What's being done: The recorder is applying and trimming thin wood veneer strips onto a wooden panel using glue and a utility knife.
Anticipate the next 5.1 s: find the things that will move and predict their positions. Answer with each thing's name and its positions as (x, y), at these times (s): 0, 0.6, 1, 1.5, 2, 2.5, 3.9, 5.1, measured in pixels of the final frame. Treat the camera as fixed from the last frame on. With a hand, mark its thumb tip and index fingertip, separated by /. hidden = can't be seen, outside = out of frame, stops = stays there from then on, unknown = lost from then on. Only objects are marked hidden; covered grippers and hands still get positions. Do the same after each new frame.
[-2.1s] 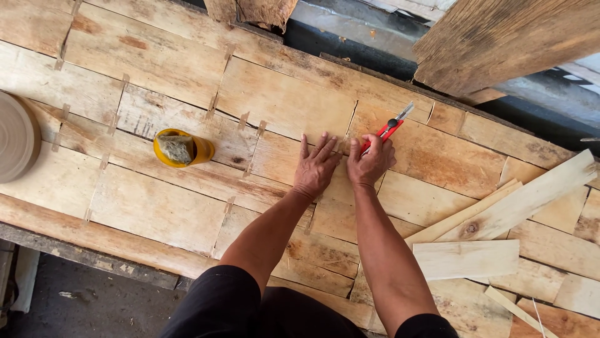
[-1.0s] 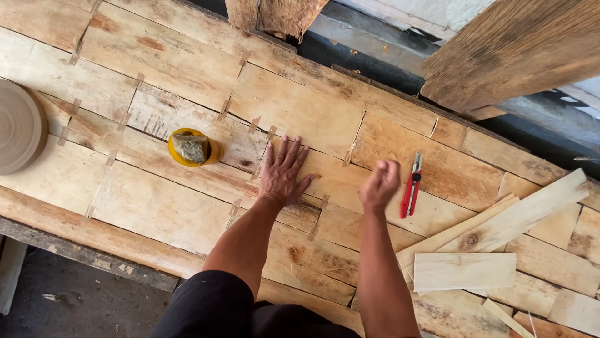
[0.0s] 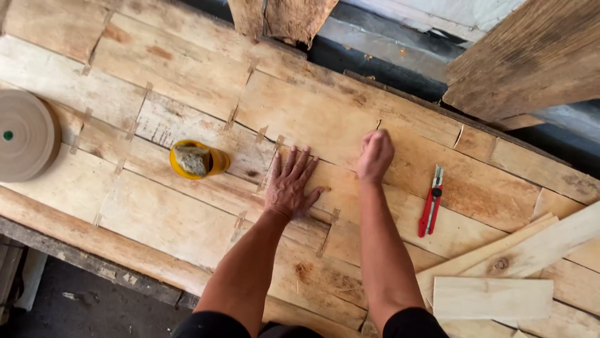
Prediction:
left hand: (322, 190)/(314, 156) (326, 187)/(317, 153) (324, 187)/(315, 152) (321, 185)/(313, 151) (320, 186)/(313, 153) (321, 184)/(314, 151) (269, 224)/(258, 183) (292, 174)/(278, 131)
right hand: (379, 131)/(368, 142) (375, 132)/(366, 144) (359, 138)/(358, 142) (377, 131)/(364, 135) (403, 144)/(386, 151) (340, 189)/(331, 194) (333, 216)/(328, 220) (329, 211)/(326, 214)

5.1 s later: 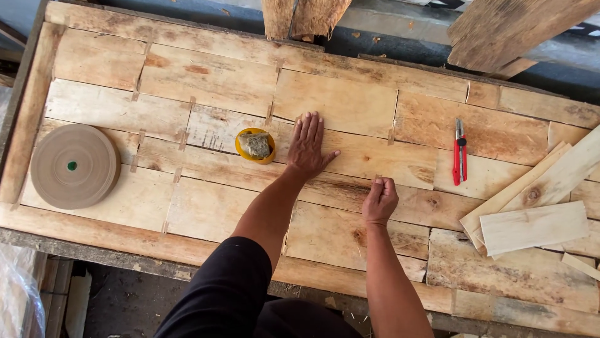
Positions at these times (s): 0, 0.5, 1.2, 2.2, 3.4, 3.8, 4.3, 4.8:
large roll of brown paper tape: (72, 166) (72, 166) (72, 166) (72, 166) (72, 166) (72, 166) (72, 166) (81, 177)
left hand: (339, 153)/(319, 118) (341, 148)/(321, 114) (337, 152)/(310, 120) (318, 209)/(301, 171) (345, 280)/(320, 252) (335, 276)/(314, 252) (204, 217)/(205, 224) (138, 172)/(89, 172)
right hand: (380, 177)/(375, 183) (380, 177)/(375, 183) (381, 180)/(377, 184) (397, 173)/(392, 177) (438, 265)/(441, 260) (438, 263)/(442, 257) (432, 248)/(439, 244) (393, 238)/(390, 226)

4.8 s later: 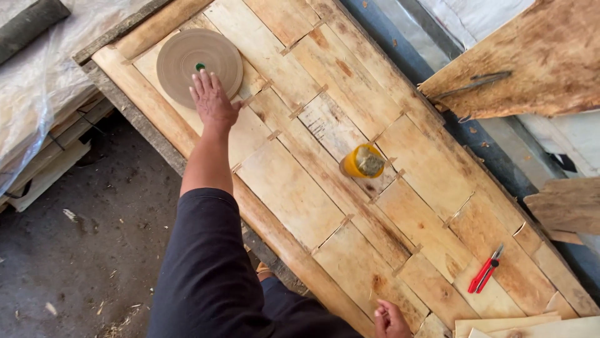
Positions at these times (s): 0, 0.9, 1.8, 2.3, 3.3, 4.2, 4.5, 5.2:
large roll of brown paper tape: (200, 68) (227, 97) (305, 277) (321, 266) (356, 263) (366, 281) (370, 287) (368, 288)
yellow cup with sponge: (363, 161) (363, 161) (357, 171) (377, 177) outside outside outside outside
left hand: (242, 102)/(210, 71) (253, 134)/(239, 90) (281, 324)/(309, 291) (292, 310)/(324, 281) (317, 286)/(356, 280) (325, 311)/(374, 286) (335, 322)/(375, 285) (334, 311)/(372, 281)
right hand: (379, 312)/(382, 300) (373, 302)/(375, 292) (343, 186)/(382, 142) (363, 186)/(399, 157) outside outside outside outside

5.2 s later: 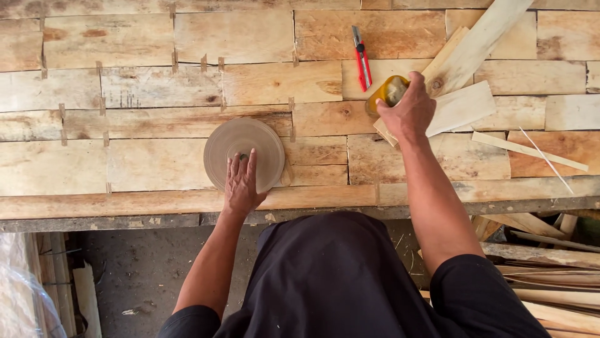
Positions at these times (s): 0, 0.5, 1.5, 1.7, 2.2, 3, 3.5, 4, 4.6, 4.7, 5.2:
large roll of brown paper tape: (244, 156) (239, 156) (230, 153) (230, 151) (231, 157) stops
left hand: (266, 194)/(251, 149) (255, 192)/(241, 151) (248, 191)/(237, 151) (248, 189)/(237, 148) (293, 165)/(298, 150) (283, 158)/(283, 161) (262, 146)/(264, 133) (326, 195)/(329, 172) (359, 179)/(355, 152) (362, 170)/(356, 143) (362, 166)/(354, 140)
right hand: (378, 100)/(412, 70) (356, 113)/(382, 85) (288, 195)/(292, 197) (311, 177)/(312, 179) (319, 161)/(318, 163) (288, 159)/(291, 161) (298, 162)/(297, 162) (454, 177)/(467, 167) (438, 172)/(447, 163) (436, 169)/(444, 160) (425, 164)/(432, 151)

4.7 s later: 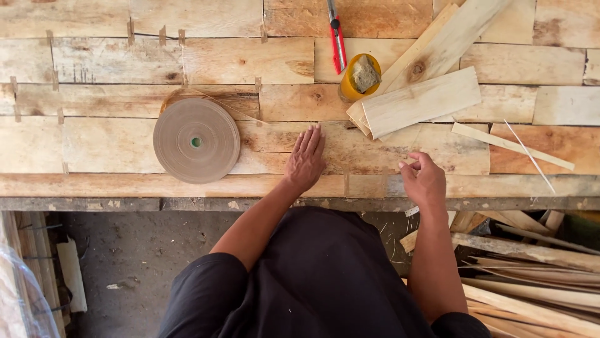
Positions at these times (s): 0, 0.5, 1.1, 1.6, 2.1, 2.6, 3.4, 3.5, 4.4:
torn strip of brown tape: hidden hidden (353, 165) (289, 166) (227, 162) (274, 189) (283, 174) (282, 173) (291, 175)
narrow pale veneer strip: (513, 146) (513, 146) (513, 146) (513, 146) (513, 146) (513, 146) (487, 142) (509, 148) (539, 197)
thin white veneer sliver: (530, 157) (530, 157) (530, 157) (530, 157) (530, 157) (530, 157) (530, 157) (530, 157) (503, 156)
left hand: (328, 162)/(321, 133) (328, 157)/(321, 129) (340, 185)/(340, 180) (287, 177)/(287, 178) (233, 176)/(234, 176) (279, 191)/(279, 194) (287, 177)/(288, 181) (285, 176)/(286, 177) (294, 178)/(294, 180)
right hand: (401, 164)/(411, 155) (391, 158)/(400, 144) (369, 152)/(352, 146) (363, 171)/(371, 153) (397, 168)/(403, 158) (455, 148)/(464, 129) (459, 148)/(455, 144) (464, 150)/(459, 146) (502, 172)/(509, 169)

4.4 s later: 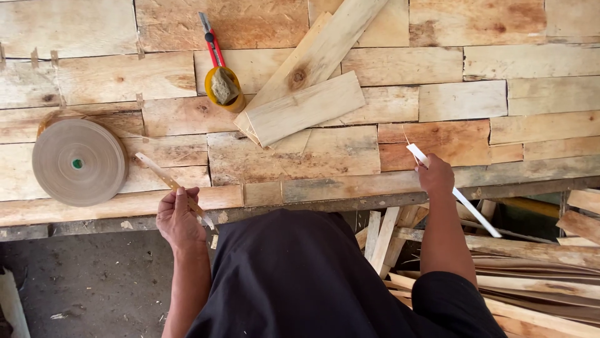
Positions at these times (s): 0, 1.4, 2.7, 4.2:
torn strip of brown tape: (175, 187) (173, 222) (173, 219) (185, 218)
short wide pale veneer piece: (307, 108) (307, 108) (307, 101) (464, 85)
long pale veneer piece with knot: (330, 45) (330, 45) (366, 21) (548, 56)
tan veneer piece: (283, 71) (283, 71) (283, 71) (305, 77)
narrow pale veneer strip: (454, 191) (351, 84) (363, 38) (374, 42)
thin white veneer sliver: (412, 152) (306, 103) (302, 95) (313, 90)
left hand: (179, 190)/(180, 192) (176, 222)/(177, 222) (176, 220)/(178, 222) (188, 218)/(190, 218)
right hand: (416, 168)/(423, 165) (309, 116)/(304, 92) (318, 76)/(312, 75) (323, 66)/(299, 64)

